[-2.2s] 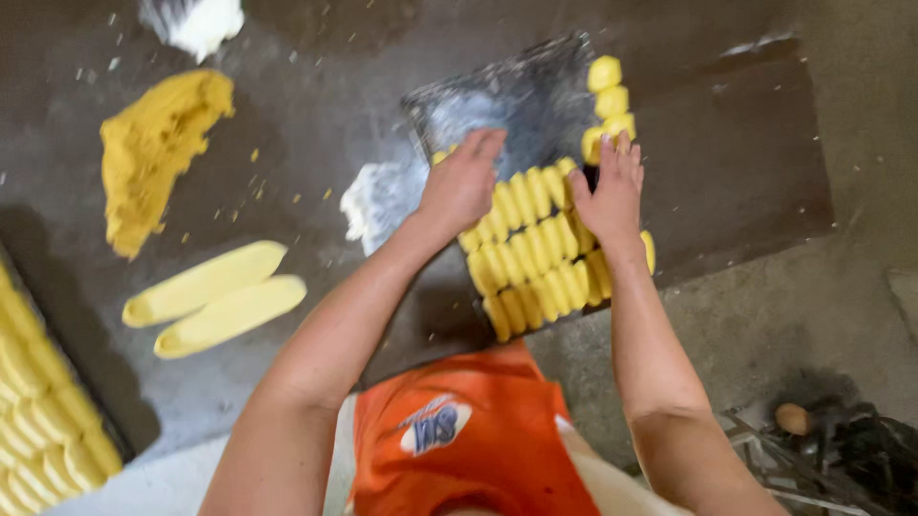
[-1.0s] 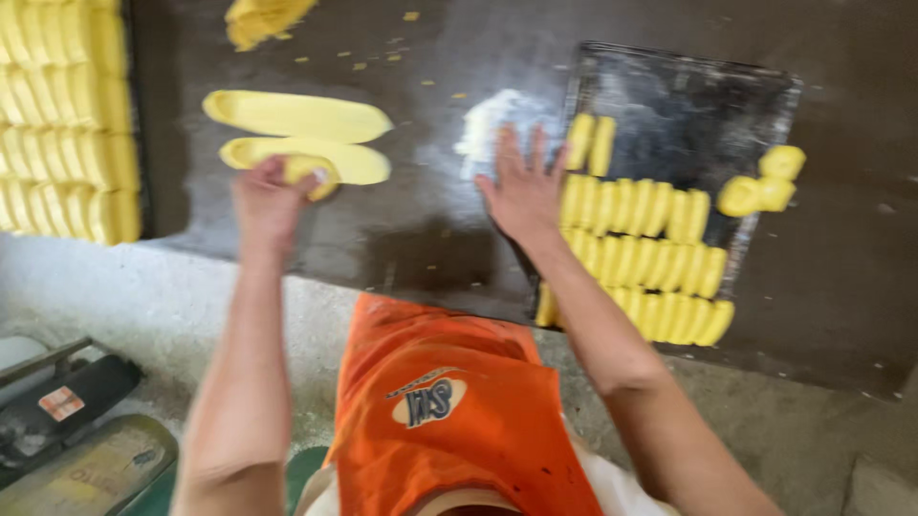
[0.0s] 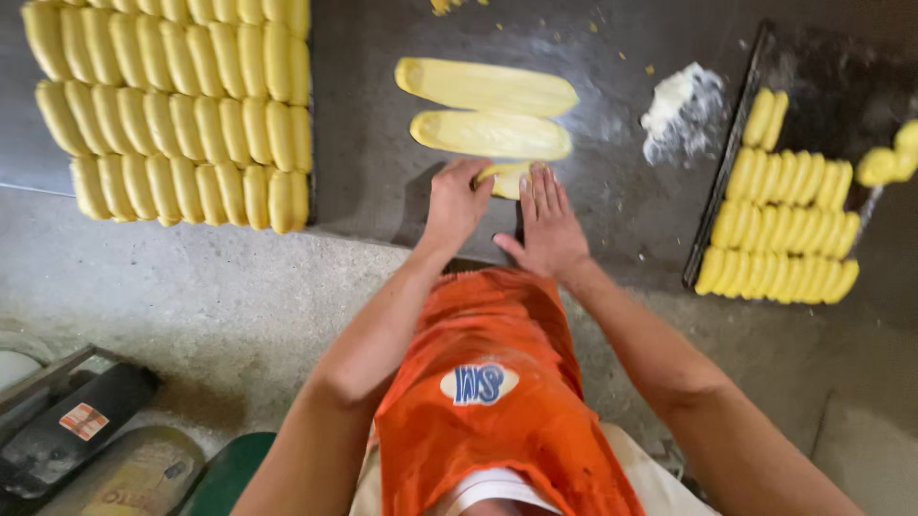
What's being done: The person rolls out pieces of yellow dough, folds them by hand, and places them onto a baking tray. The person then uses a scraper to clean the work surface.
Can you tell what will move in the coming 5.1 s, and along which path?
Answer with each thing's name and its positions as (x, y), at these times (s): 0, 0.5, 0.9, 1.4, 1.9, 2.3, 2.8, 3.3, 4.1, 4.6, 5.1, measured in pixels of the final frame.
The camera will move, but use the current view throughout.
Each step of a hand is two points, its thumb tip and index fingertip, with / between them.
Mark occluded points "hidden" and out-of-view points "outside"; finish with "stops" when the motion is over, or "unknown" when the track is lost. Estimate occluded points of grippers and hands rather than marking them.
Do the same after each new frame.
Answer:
yellow dough piece: (506, 181) (446, 172) (488, 110) stops
yellow dough piece: hidden hidden hidden hidden (821, 159) (533, 156) (461, 182) (511, 201) (524, 211) (509, 170) (492, 158)
left hand: (486, 176)/(488, 160) (379, 159)/(370, 142) (592, 184)/(601, 156) (688, 234)/(703, 222) (821, 170)/(831, 139) (523, 152)/(520, 146) (454, 189)/(450, 173) (501, 204)/(489, 184) (458, 197)/(455, 181) (442, 161)/(430, 149) (411, 151)/(409, 139)
right hand: (486, 238)/(521, 174) (485, 236)/(510, 171) (642, 204)/(687, 166) (847, 165)/(908, 143) (871, 179)/(892, 130) (738, 124)/(780, 77) (603, 141)/(625, 95) (485, 246)/(526, 200) (438, 265)/(470, 193) (565, 227)/(597, 168) outside

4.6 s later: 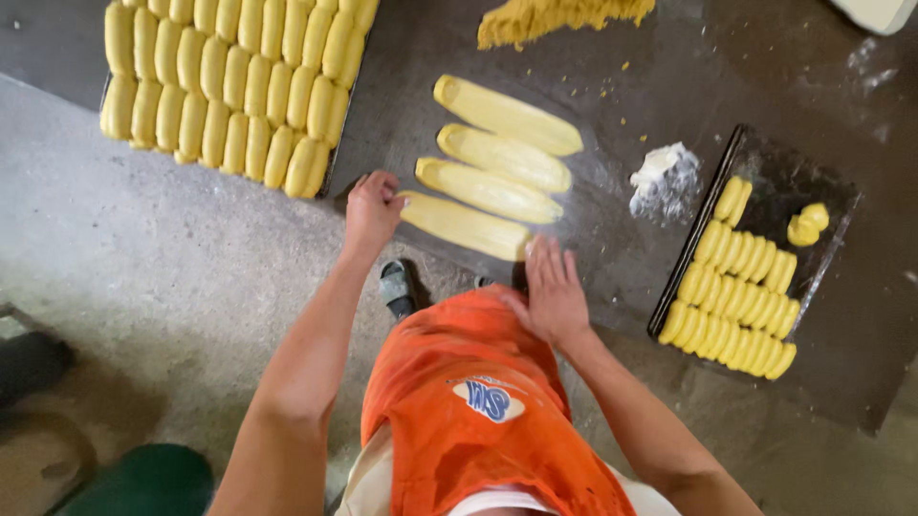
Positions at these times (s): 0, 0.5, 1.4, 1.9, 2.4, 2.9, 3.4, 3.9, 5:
yellow dough piece: (465, 226) (451, 212) (432, 201) (431, 198) (432, 202) (428, 201) (440, 205) (443, 212) (428, 222)
left hand: (402, 203)/(393, 190) (374, 188)/(374, 176) (361, 183)/(360, 170) (360, 181)/(359, 168) (364, 186)/(361, 171) (361, 187)/(358, 173) (371, 191)/(368, 178) (376, 193)/(375, 180) (367, 216)/(361, 195)
right hand: (506, 289)/(543, 241) (521, 10)/outside (433, 88)/(420, 70) (460, 156)/(452, 114) (440, 115)/(427, 74) (488, 16)/outside (415, 174)/(405, 150) (455, 206)/(438, 163) (395, 172)/(392, 155)

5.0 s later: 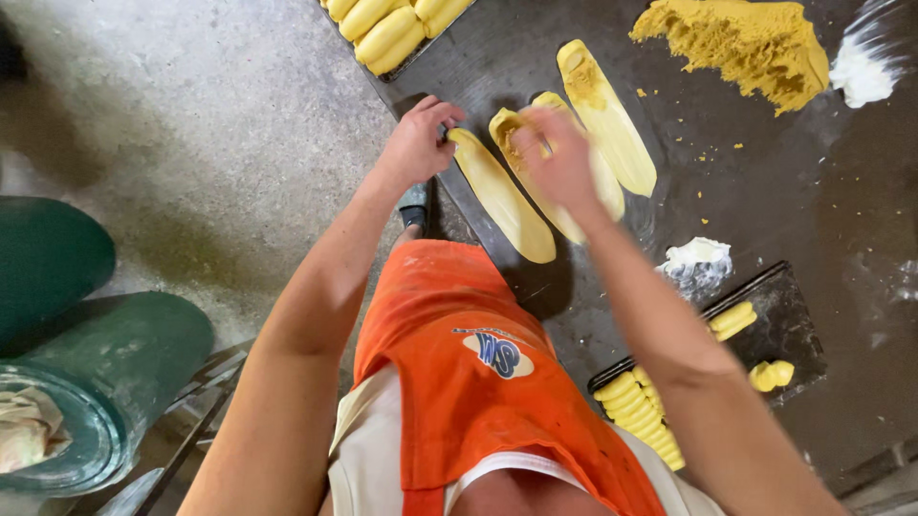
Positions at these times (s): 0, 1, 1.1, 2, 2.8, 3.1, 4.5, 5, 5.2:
yellow dough piece: (525, 165) (525, 165) (525, 165) (525, 165) (525, 165) (525, 165) (458, 148) (524, 166) (560, 198)
yellow dough piece: (502, 196) (503, 173) (510, 189) (512, 177) (538, 228) (562, 279) (638, 282) (662, 313) (662, 313)
left hand: (448, 147)/(458, 122) (536, 260)/(540, 217) (506, 204)/(522, 162) (528, 203)/(525, 192) (543, 172)/(548, 155) (584, 245)/(596, 232) (433, 125)/(426, 66) (528, 212)/(535, 171) (545, 213)/(560, 171)
right hand: (521, 136)/(526, 118) (549, 311)/(567, 279) (555, 310)/(575, 279) (576, 311)/(614, 285) (579, 288)/(598, 260) (629, 335)/(626, 318) (602, 315)/(635, 293) (596, 291)/(632, 268) (579, 269)/(601, 245)

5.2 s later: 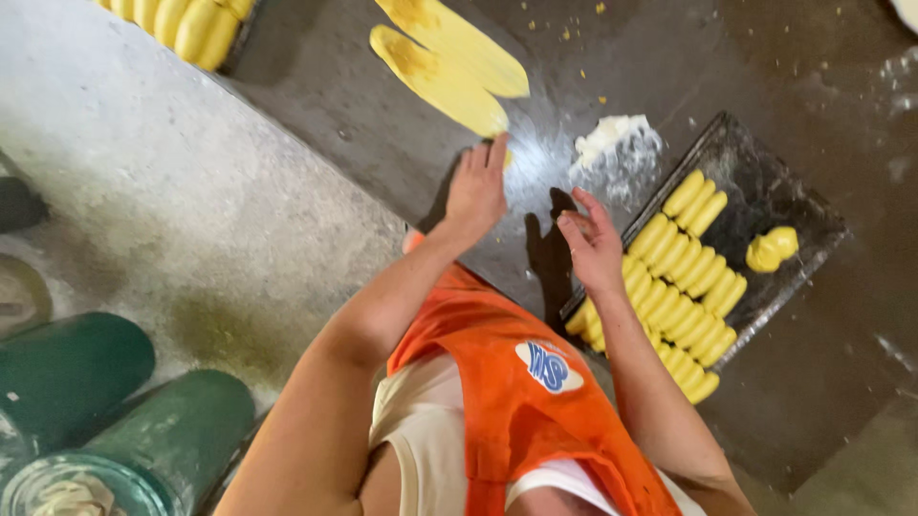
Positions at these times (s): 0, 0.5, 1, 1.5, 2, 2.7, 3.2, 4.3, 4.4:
yellow dough piece: (456, 40) (456, 40) (456, 40) (456, 40) (456, 40) (456, 40) (456, 40) (537, 113) (534, 120)
yellow dough piece: (439, 82) (503, 142) (486, 138) (544, 149) (589, 158) (738, 288) stops
yellow dough piece: (505, 158) (596, 244) (604, 263) (682, 292) (742, 266) (727, 281) stops
left hand: (506, 181)/(503, 137) (477, 119)/(442, 80) (545, 198)/(521, 151) (549, 163)/(542, 114) (608, 182)/(605, 149) (769, 332)/(776, 297) (898, 389)/outside (575, 161)/(559, 110) (570, 164)/(567, 114)
right hand: (561, 222)/(576, 192) (613, 236)/(603, 230) (624, 258)/(615, 250) (709, 286)/(700, 279) (763, 267)/(781, 264) (790, 283)/(799, 282) (793, 317)/(823, 306) (717, 321)/(745, 310) (717, 311)/(746, 297)

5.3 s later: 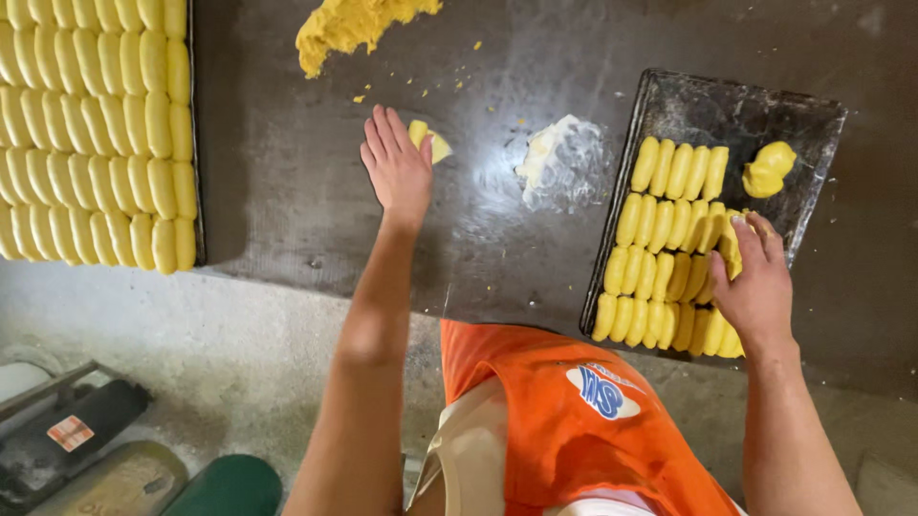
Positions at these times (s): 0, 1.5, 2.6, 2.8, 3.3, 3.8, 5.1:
yellow dough piece: (427, 142) (744, 181) stops
yellow dough piece: (763, 178) (746, 254) (528, 289) (518, 296) (564, 336) (422, 246) (468, 168)
yellow dough piece: (776, 158) (755, 239) (565, 241) (565, 263) (629, 256) (659, 81) (659, 81)
left hand: (428, 135)/(387, 108) (725, 278)/(703, 216) (543, 276)/(543, 261) (538, 283)/(540, 259) (574, 326)/(570, 322) (426, 257)/(403, 215) (438, 166)/(430, 143)
right hand: (713, 251)/(737, 213) (753, 272)/(786, 219) (562, 251)/(553, 223) (554, 261)/(551, 241) (644, 223)/(651, 233) (580, 193)/(601, 152) (410, 218)/(443, 158)

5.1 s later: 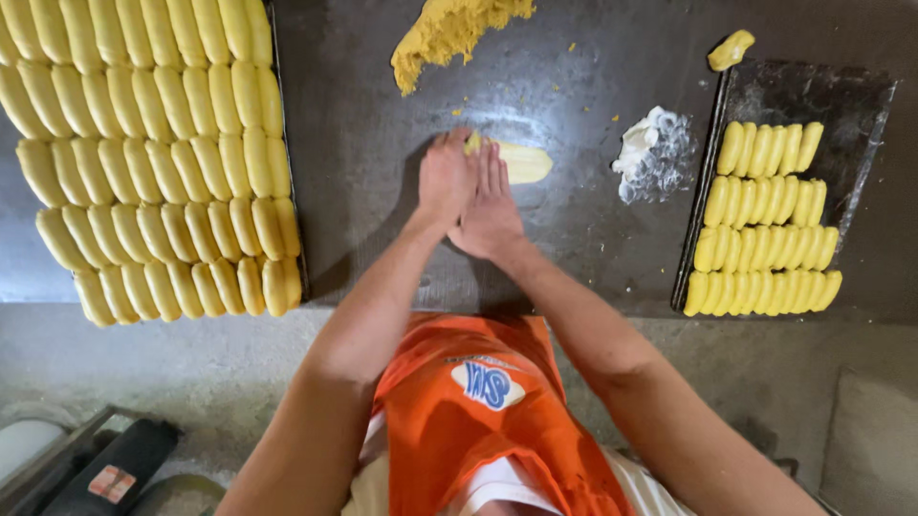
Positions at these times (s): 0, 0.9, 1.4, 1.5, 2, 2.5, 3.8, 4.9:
yellow dough piece: (508, 161) (432, 165) (437, 171) stops
yellow dough piece: (730, 50) (730, 50) (694, 67) (655, 92) (446, 228) (480, 208) (463, 195) (500, 173)
left hand: (474, 159)/(465, 134) (366, 162)/(356, 137) (543, 221)/(538, 193) (563, 212)/(552, 178) (445, 222)/(444, 205) (471, 197)/(466, 180) (398, 186)/(390, 172) (435, 152)/(409, 105)
right hand: (445, 212)/(479, 150) (492, 225)/(535, 166) (691, 72)/(691, 38) (656, 95)/(658, 80) (587, 228)/(602, 188) (477, 260)/(496, 212) (500, 258)/(524, 192) (449, 121)/(442, 95)

